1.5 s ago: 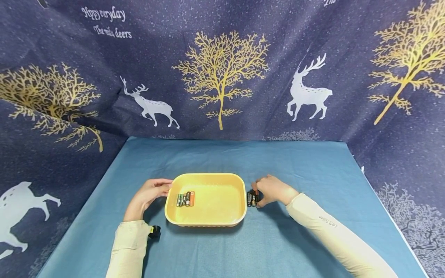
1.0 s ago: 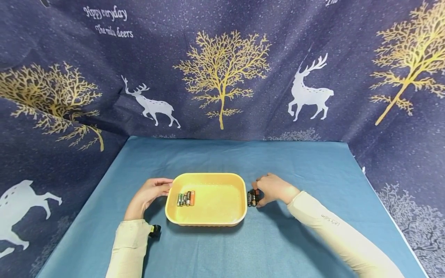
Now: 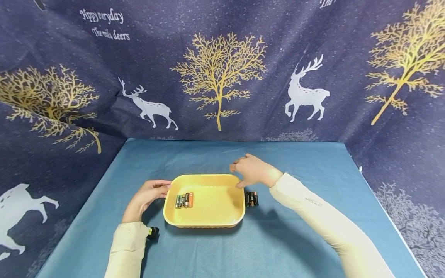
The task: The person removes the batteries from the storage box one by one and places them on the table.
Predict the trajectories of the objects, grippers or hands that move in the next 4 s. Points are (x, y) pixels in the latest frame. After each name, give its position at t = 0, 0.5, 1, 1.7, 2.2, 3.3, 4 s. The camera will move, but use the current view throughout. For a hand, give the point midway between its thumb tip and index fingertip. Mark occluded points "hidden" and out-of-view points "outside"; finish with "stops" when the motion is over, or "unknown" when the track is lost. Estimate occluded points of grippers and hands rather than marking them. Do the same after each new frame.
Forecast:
right hand: (234, 182) (213, 181) (199, 189) (191, 201) (190, 203) (194, 208) (197, 203)

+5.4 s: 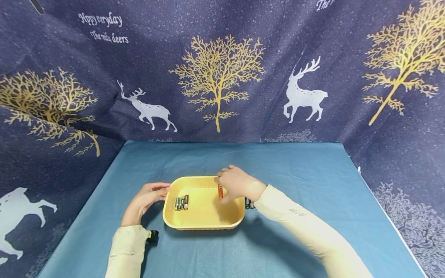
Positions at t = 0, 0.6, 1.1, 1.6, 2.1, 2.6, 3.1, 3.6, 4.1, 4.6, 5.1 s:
orange battery: (220, 192) (238, 186) (251, 188) (259, 195) (259, 199) stops
right hand: (219, 195) (237, 190) (251, 194) (261, 201) (261, 204) (260, 205) (260, 205) (256, 195) (239, 180) (224, 175) (206, 178)

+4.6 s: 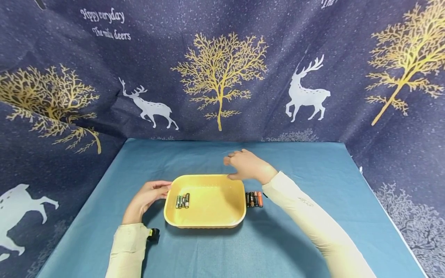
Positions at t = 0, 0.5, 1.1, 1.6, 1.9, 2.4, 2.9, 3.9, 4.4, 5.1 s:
black and silver battery: (187, 200) (187, 200) (187, 200) (187, 200) (187, 200) (187, 200) (187, 200) (191, 199) (195, 197) (202, 194)
right hand: (225, 173) (208, 177) (193, 187) (190, 194) (190, 197) (186, 203) (185, 204) (188, 202) (193, 202) (199, 197)

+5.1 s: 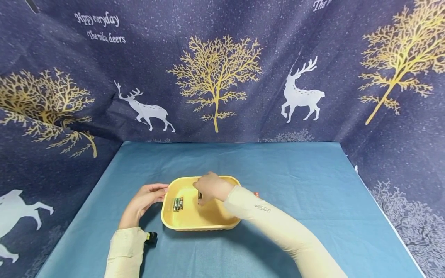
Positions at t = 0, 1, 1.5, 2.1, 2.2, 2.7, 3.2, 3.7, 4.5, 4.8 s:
black and silver battery: (200, 196) (220, 191) (229, 188) (239, 185) (243, 185) (256, 185) (262, 195) (262, 198) stops
right hand: (197, 198) (218, 193) (226, 190) (237, 188) (241, 188) (254, 188) (260, 199) (260, 203) (256, 190) (248, 184)

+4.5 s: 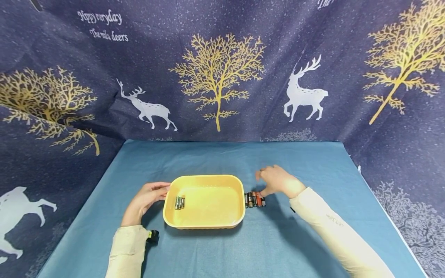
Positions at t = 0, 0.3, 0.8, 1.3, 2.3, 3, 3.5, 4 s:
right hand: (258, 189) (250, 183) (235, 177) (220, 175) (190, 186) (182, 205) stops

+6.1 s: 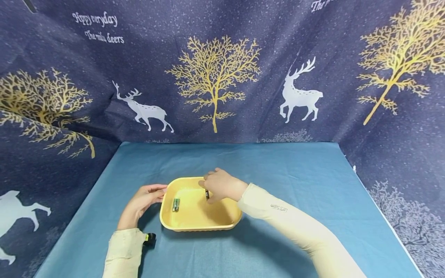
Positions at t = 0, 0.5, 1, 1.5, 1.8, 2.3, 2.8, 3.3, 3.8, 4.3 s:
black battery with gold markings: (207, 194) (224, 188) (240, 182) (257, 186) (263, 193) (265, 197) stops
right hand: (204, 196) (221, 190) (239, 186) (256, 190) (263, 197) (263, 202) (263, 203) (262, 200) (249, 191) (227, 184)

